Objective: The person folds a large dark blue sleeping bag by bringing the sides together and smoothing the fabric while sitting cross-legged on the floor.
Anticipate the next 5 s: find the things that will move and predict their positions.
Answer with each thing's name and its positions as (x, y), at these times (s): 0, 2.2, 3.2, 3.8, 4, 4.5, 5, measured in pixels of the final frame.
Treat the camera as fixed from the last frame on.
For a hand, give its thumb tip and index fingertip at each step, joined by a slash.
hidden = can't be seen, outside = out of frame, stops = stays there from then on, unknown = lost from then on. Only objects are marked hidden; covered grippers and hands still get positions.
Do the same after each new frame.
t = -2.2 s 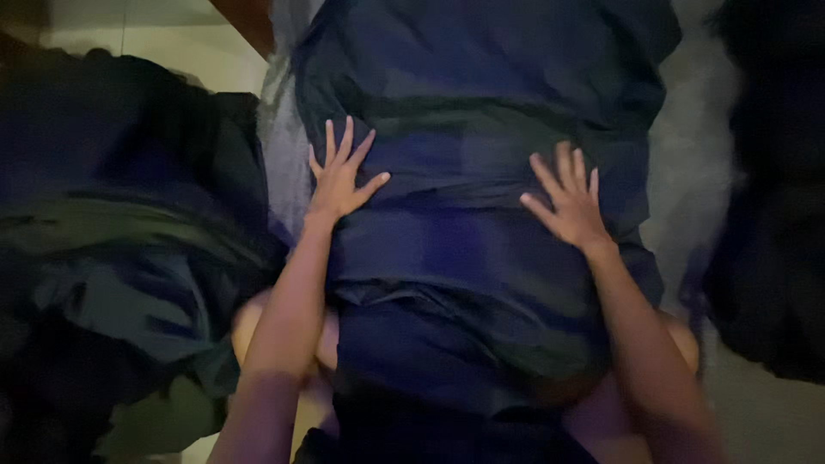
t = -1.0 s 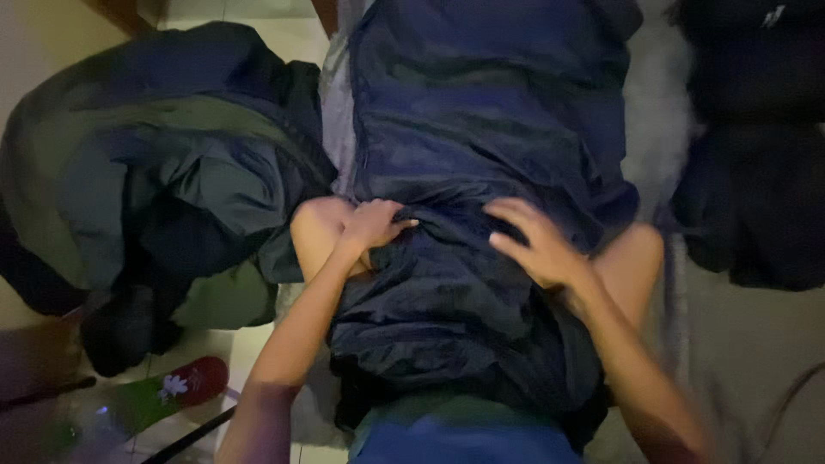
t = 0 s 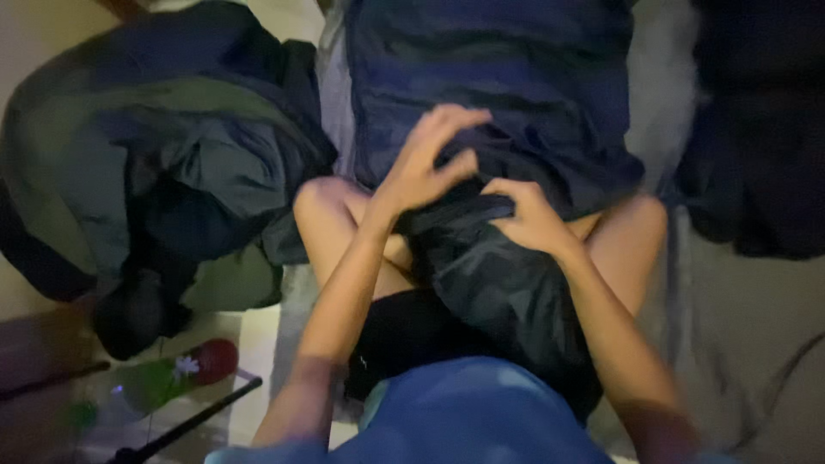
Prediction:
dark blue sleeping bag: (490, 161) (490, 127) (482, 75) (488, 83) (488, 87) (500, 88) (493, 82)
left hand: (484, 159)/(489, 121) (199, 102)/(191, 125) (381, 109)/(373, 112) (347, 94)/(373, 103) (335, 109)/(366, 111) (342, 136)/(346, 125) (342, 150)/(342, 155)

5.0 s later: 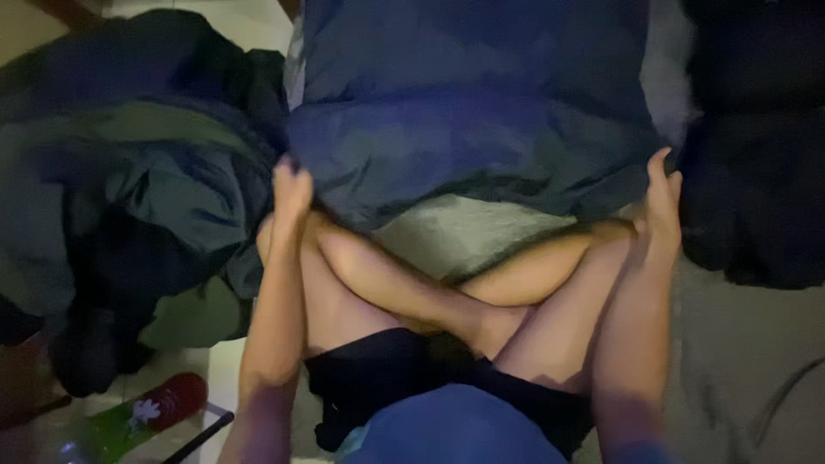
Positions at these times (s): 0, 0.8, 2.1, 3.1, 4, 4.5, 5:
dark blue sleeping bag: (474, 101) (479, 110) (475, 188) (474, 190) (471, 175) (473, 166) (468, 177)
left hand: (313, 171)/(314, 175) (308, 226)/(287, 198) (356, 151)/(348, 111) (407, 139)/(383, 92) (408, 81)/(387, 37) (415, 77)/(389, 33) (377, 76)/(369, 43)
right hand: (656, 151)/(658, 162) (638, 205)/(662, 178) (545, 188)/(557, 131) (536, 127)/(561, 97) (508, 89)/(526, 34) (491, 72)/(505, 23) (550, 58)/(569, 20)

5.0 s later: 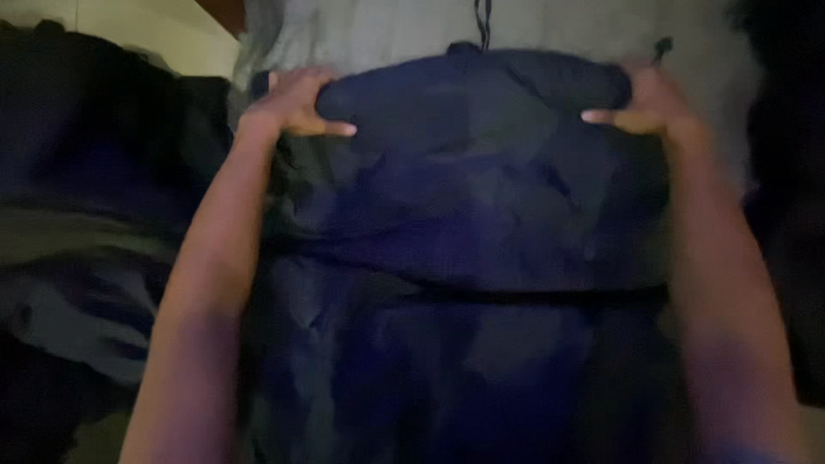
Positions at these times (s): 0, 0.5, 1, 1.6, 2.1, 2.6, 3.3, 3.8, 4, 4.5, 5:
dark blue sleeping bag: (470, 258) (489, 219) (490, 236) (484, 242) (482, 257) (484, 256) (493, 304) (494, 344) (497, 354) (500, 334) (498, 321)
right hand: (584, 112)/(612, 58) (571, 65)/outside (552, 117)/(589, 62) (603, 187)/(634, 143) (586, 269)/(637, 219) (603, 280)/(643, 246) (508, 408)/(522, 355) (605, 451)/(628, 404) outside/(572, 462) outside outside

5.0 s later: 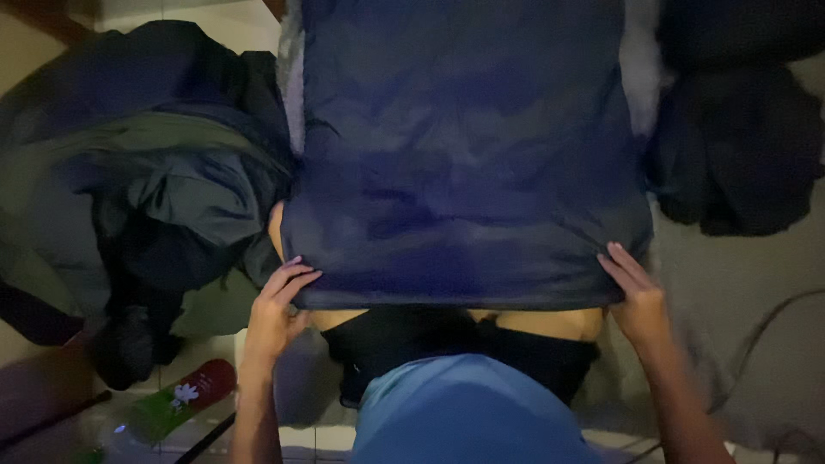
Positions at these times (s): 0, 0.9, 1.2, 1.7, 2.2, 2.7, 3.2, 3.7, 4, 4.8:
dark blue sleeping bag: (467, 148) (463, 36) (456, 47) (456, 60) (459, 57) (462, 57) (460, 55) (465, 58) stops
left hand: (309, 304)/(319, 274) outside (348, 103)/(326, 76) (315, 94)/(310, 84) (314, 102)/(306, 106) (355, 88)/(339, 69) (362, 89)/(344, 68) (348, 99)/(343, 80) (330, 155)/(313, 148) (322, 145)/(311, 137)
right hand: (611, 291)/(601, 259) outside (544, 90)/(561, 75) (600, 89)/(606, 95) (615, 94)/(615, 100) (572, 73)/(595, 58) (561, 70)/(590, 45) (552, 87)/(570, 63) (530, 135)/(549, 87) (587, 132)/(603, 89)

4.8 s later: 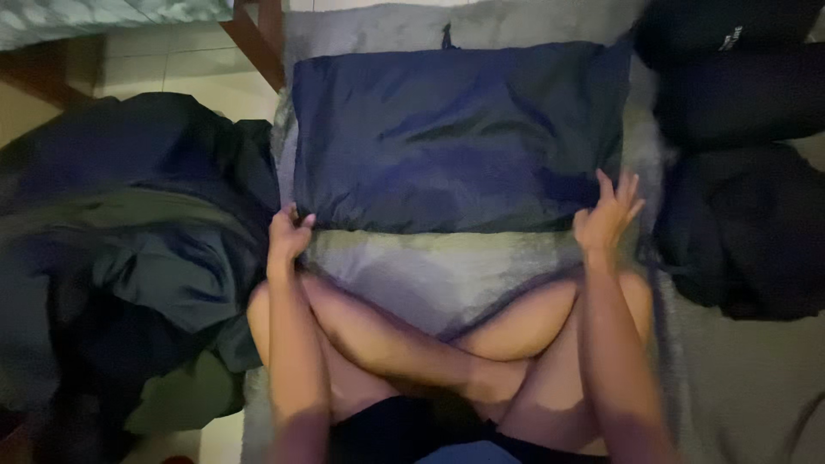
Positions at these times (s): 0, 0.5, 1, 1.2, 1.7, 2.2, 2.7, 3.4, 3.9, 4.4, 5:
left hand: (311, 217)/(300, 208) (272, 190)/(286, 198) (291, 178)/(284, 178) (332, 174)/(316, 153) (362, 140)/(347, 110) (358, 112)/(342, 83) (386, 171)/(368, 143) (321, 203)/(299, 192) (323, 198)/(306, 207) (366, 225)/(333, 216) (340, 176)/(331, 185)
right hand: (586, 212)/(599, 170) (543, 195)/(564, 174) (551, 181)/(578, 165) (532, 180)/(546, 152) (522, 136)/(531, 99) (546, 95)/(565, 59) (519, 154)/(537, 124) (540, 200)/(555, 227) (500, 196)/(530, 222) (545, 152)/(571, 174) (503, 169)/(538, 169)

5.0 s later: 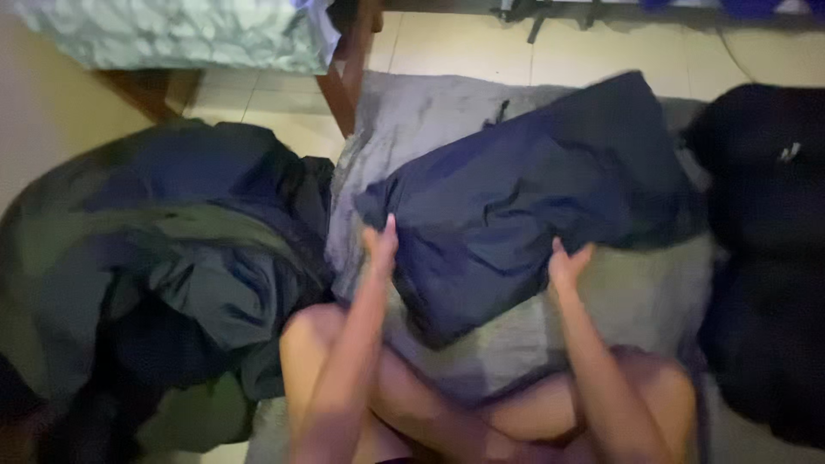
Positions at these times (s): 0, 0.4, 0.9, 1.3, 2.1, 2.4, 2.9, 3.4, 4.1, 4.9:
dark blue sleeping bag: (522, 200) (511, 197) (525, 196) (531, 198) (512, 212) (512, 212) (514, 205) (514, 195) (516, 204) (537, 208)
left hand: (391, 215)/(380, 222) (397, 241)/(357, 252) (438, 218)/(412, 193) (457, 243)/(451, 237) (447, 218)/(432, 224) (451, 199)/(432, 208) (460, 184)/(422, 171) (460, 172)/(450, 138) (416, 245)/(393, 210) (369, 237)/(362, 247)
right hand: (551, 234)/(586, 240) (553, 217)/(593, 225) (509, 268)/(533, 276) (544, 251)/(558, 251) (556, 239)/(600, 247) (572, 228)/(595, 236) (565, 193)/(590, 202) (545, 246)/(559, 262) (633, 224)/(631, 240) (623, 245)/(623, 264)

